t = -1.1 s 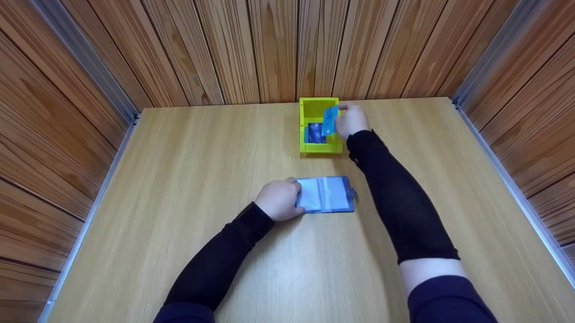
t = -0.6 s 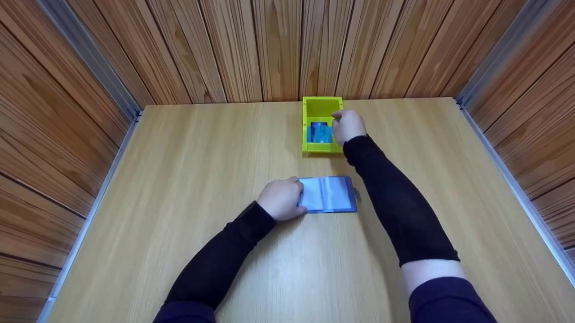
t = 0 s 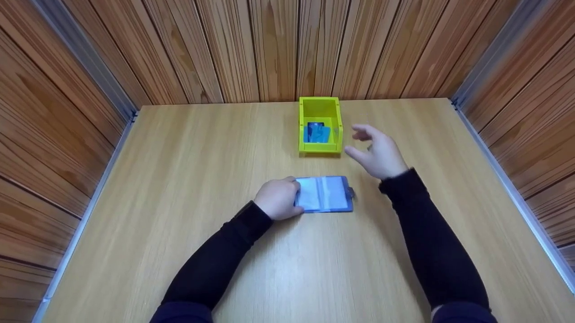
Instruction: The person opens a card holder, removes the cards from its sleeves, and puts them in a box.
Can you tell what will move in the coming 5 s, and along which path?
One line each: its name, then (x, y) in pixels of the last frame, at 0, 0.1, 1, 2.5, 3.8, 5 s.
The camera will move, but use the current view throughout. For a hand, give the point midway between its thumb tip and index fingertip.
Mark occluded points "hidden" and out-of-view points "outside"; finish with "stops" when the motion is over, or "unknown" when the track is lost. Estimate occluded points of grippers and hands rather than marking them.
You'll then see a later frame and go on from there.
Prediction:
left hand: (304, 202) (305, 202) (305, 200) (328, 220) stops
right hand: (352, 138) (353, 152) (343, 194) (348, 185) (332, 197) (333, 197)

